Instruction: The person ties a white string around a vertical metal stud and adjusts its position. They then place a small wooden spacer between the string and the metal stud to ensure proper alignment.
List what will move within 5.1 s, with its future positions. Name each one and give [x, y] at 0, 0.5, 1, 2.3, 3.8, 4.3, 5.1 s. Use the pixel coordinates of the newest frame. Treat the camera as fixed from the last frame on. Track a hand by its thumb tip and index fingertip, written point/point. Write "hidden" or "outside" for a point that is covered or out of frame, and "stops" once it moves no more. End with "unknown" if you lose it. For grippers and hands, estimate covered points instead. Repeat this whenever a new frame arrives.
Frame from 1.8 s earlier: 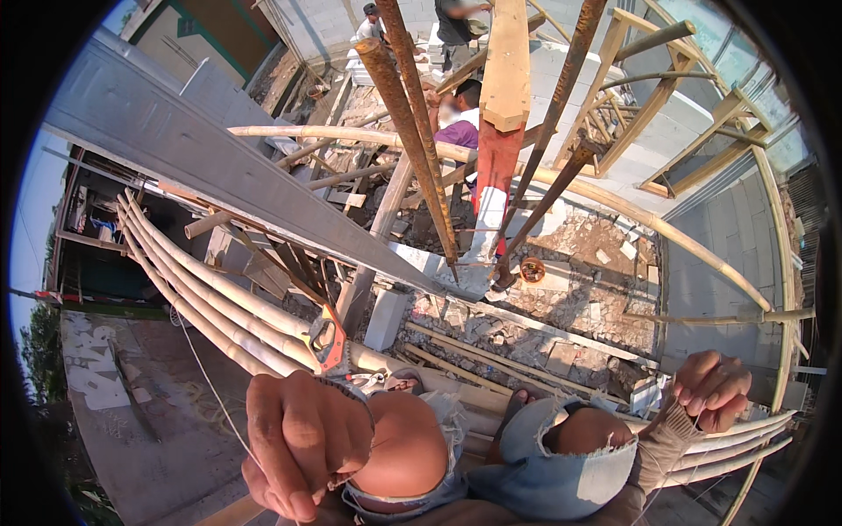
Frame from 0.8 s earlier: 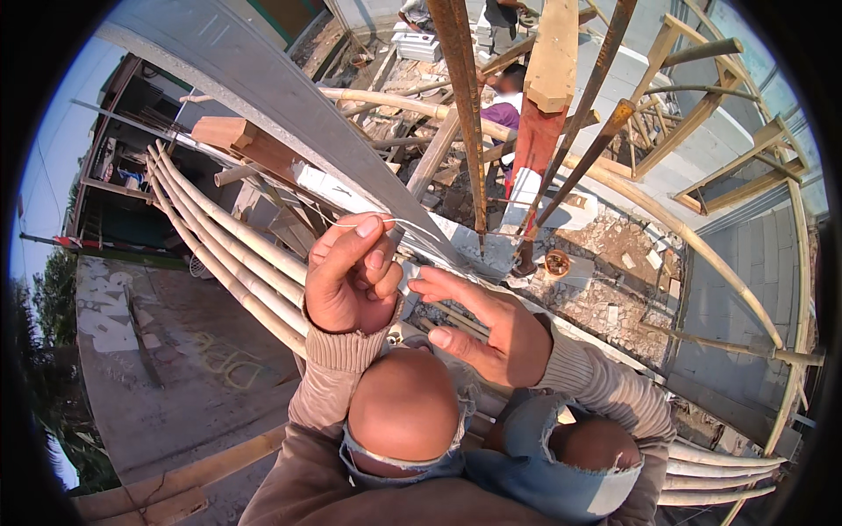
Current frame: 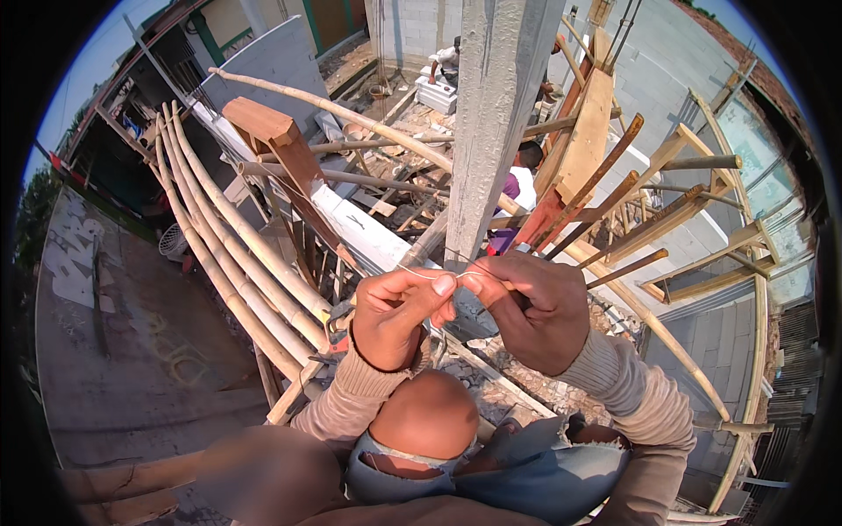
white string: [455, 275] [364, 174] [401, 267] [410, 258] [437, 271] [441, 266] [435, 277]
left hand: [437, 288]/[446, 293] [343, 237]/[349, 217] [378, 252]/[385, 236] [394, 267]/[392, 260] [419, 278]/[421, 274] [420, 268]/[423, 265] [415, 272]/[417, 268]
right hand: [479, 284]/[478, 268] [428, 229]/[425, 218] [412, 299]/[413, 257] [451, 302]/[446, 270] [456, 281]/[462, 262] [472, 291]/[454, 271] [472, 282]/[462, 267]

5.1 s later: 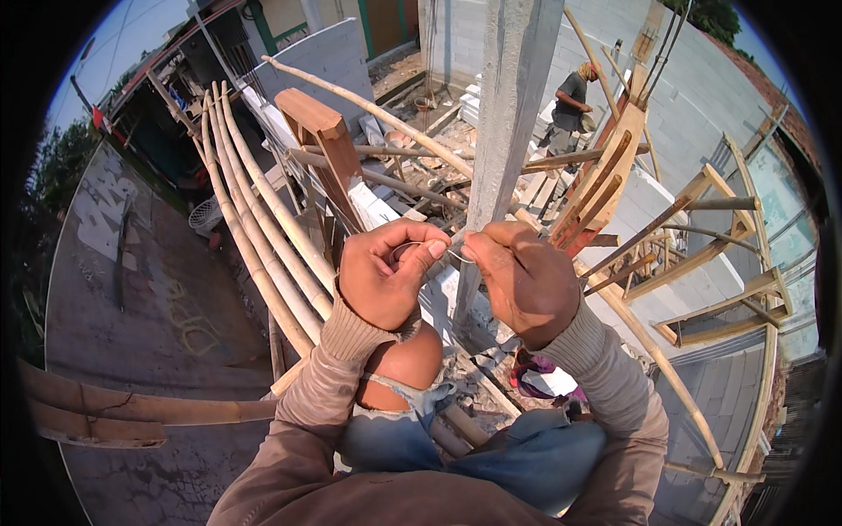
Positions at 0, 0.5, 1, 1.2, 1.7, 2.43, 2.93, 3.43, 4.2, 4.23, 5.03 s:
white string: [454, 251] [462, 246] [468, 230] [465, 237] [463, 244] [450, 273] [405, 325] [420, 332] [410, 365] [409, 366] [412, 372]
left hand: [438, 248]/[440, 245] [442, 245]/[446, 231] [420, 237]/[423, 220] [428, 244]/[430, 227] [439, 252]/[440, 231] [432, 272]/[407, 248] [401, 335]/[410, 318] [412, 340]/[413, 311] [428, 374]/[429, 376] [427, 377]/[427, 380] [406, 384]/[404, 383]
right hand: [483, 258]/[476, 242] [477, 250]/[473, 262] [505, 235]/[496, 242] [491, 239]/[479, 253] [482, 248]/[473, 262] [463, 278]/[464, 268] [430, 340]/[430, 327] [443, 352]/[445, 336] [450, 371]/[444, 365] [447, 375]/[441, 368] [423, 368]/[425, 357]

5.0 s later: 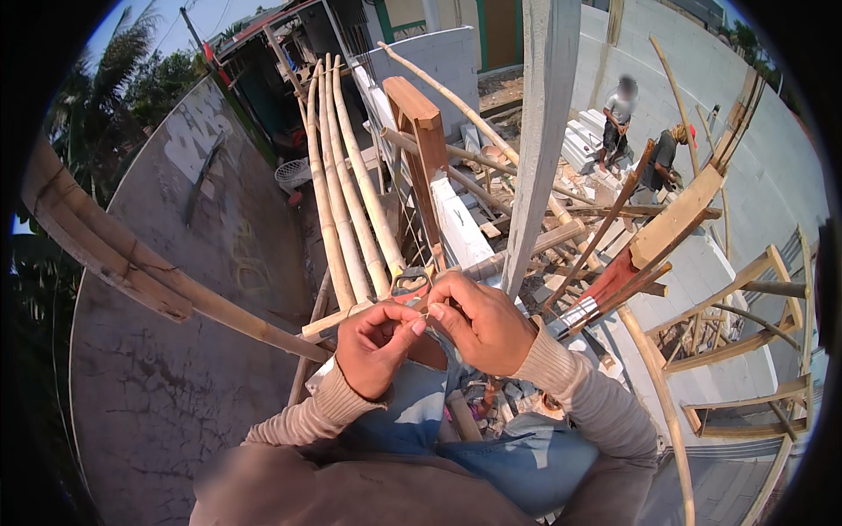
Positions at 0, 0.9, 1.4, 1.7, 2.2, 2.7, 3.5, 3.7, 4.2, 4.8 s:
white string: [426, 313] [434, 320] [427, 304] [427, 297] [429, 293] [431, 295] [434, 271] [440, 266] [445, 269] [450, 267]
left hand: [418, 324]/[417, 324] [426, 322]/[423, 318] [411, 308]/[419, 308] [418, 303]/[428, 297] [418, 295]/[433, 294] [427, 301]/[431, 302] [432, 274]/[431, 276] [429, 271]/[430, 270] [433, 270]/[435, 269] [437, 284]/[436, 270]
right hand: [436, 308]/[442, 301] [444, 329]/[448, 318] [446, 306]/[444, 298] [447, 305]/[442, 293] [456, 297]/[457, 287] [448, 302]/[464, 301] [448, 277]/[444, 271] [452, 271]/[448, 268] [463, 264]/[457, 247] [459, 268]/[465, 262]

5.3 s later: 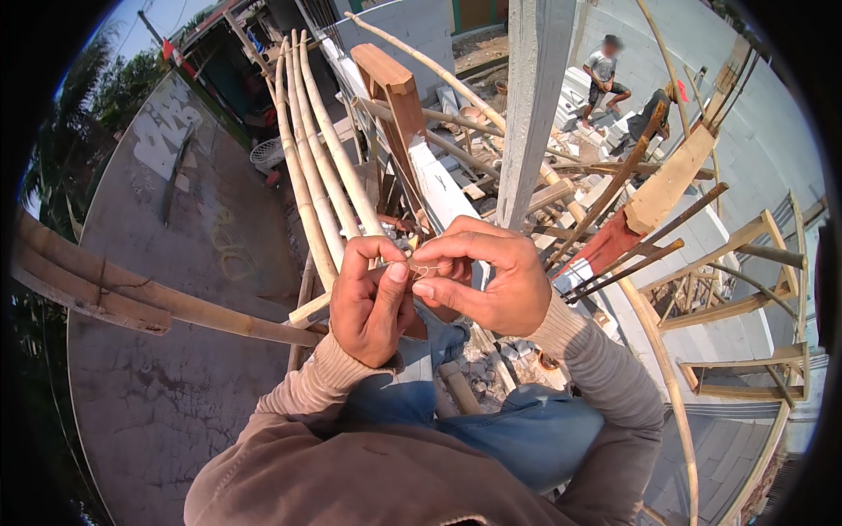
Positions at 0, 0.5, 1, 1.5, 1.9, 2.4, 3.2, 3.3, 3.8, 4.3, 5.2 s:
white string: [421, 270] [429, 260] [420, 287] [405, 299] [398, 279] [405, 274] [412, 264] stops
left hand: [398, 264]/[395, 258] [417, 264]/[416, 252] [404, 268]/[431, 285] [406, 302]/[418, 311] [391, 298]/[389, 297] [390, 289]/[388, 288] [390, 279]/[394, 264] [391, 279]/[396, 264] [401, 278]/[399, 259] [400, 273]/[401, 269] [398, 270]/[407, 275]
right hand: [431, 283]/[425, 260] [441, 267]/[442, 258] [438, 308]/[440, 300] [421, 312]/[419, 300] [413, 291]/[418, 283] [418, 285]/[412, 276] [424, 272]/[423, 258] [423, 273]/[421, 261] [433, 267]/[427, 266] [430, 270]/[423, 263] [436, 266]/[436, 256]

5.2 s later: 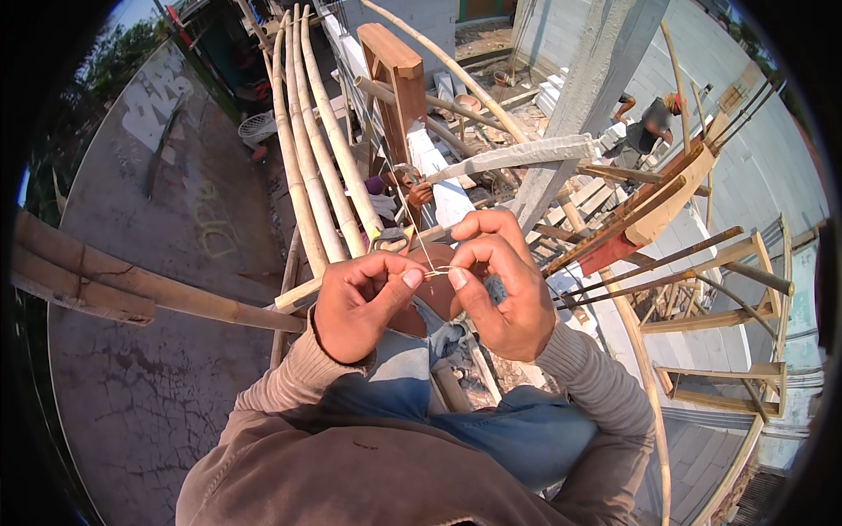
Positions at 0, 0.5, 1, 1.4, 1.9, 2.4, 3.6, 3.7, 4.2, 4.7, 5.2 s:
white string: [435, 271] [423, 309] [483, 176] [598, 118] [567, 156] [513, 266] [515, 254] [523, 258] [522, 262] [515, 278] [491, 280]
left hand: [417, 274]/[424, 279] [406, 252]/[418, 274] [389, 92]/[409, 101] [574, 80]/[585, 80] [537, 111]/[538, 132] [457, 234]/[461, 241] [465, 198]/[467, 191] [470, 200]/[476, 194] [476, 204]/[500, 203] [486, 225]/[503, 219] [488, 250]/[490, 248]
right hand: [460, 274]/[460, 264] [441, 346]/[444, 331] [555, 240]/[568, 205] [635, 177]/[628, 144] [583, 200]/[582, 191] [571, 306]/[569, 304] [541, 297]/[541, 297] [541, 297]/[542, 296] [532, 298]/[531, 301] [530, 306]/[526, 312] [479, 303]/[481, 309]

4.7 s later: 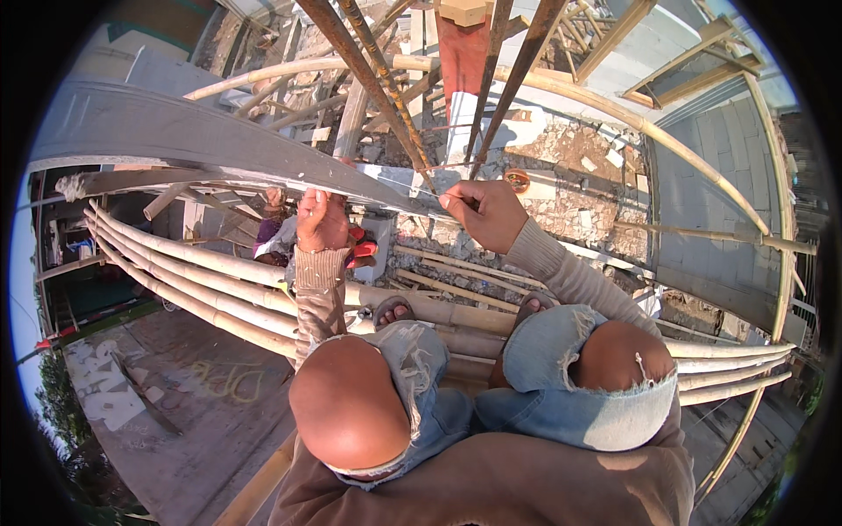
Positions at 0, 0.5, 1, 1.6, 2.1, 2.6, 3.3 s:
white string: [395, 196] [379, 224] [361, 175] [364, 179] [355, 166] [384, 190] [400, 204]
left hand: [310, 198]/[322, 164] [343, 207]/[345, 199] [344, 181]/[344, 169] [370, 178]/[378, 186] [349, 173]/[367, 174] [382, 194]/[386, 198] [397, 206]/[407, 205]
right hand: [439, 202]/[445, 208] [394, 258]/[405, 256] [462, 199]/[465, 208] [463, 193]/[467, 197] [465, 182]/[468, 191] [469, 199]/[473, 205] [430, 248]/[436, 248]

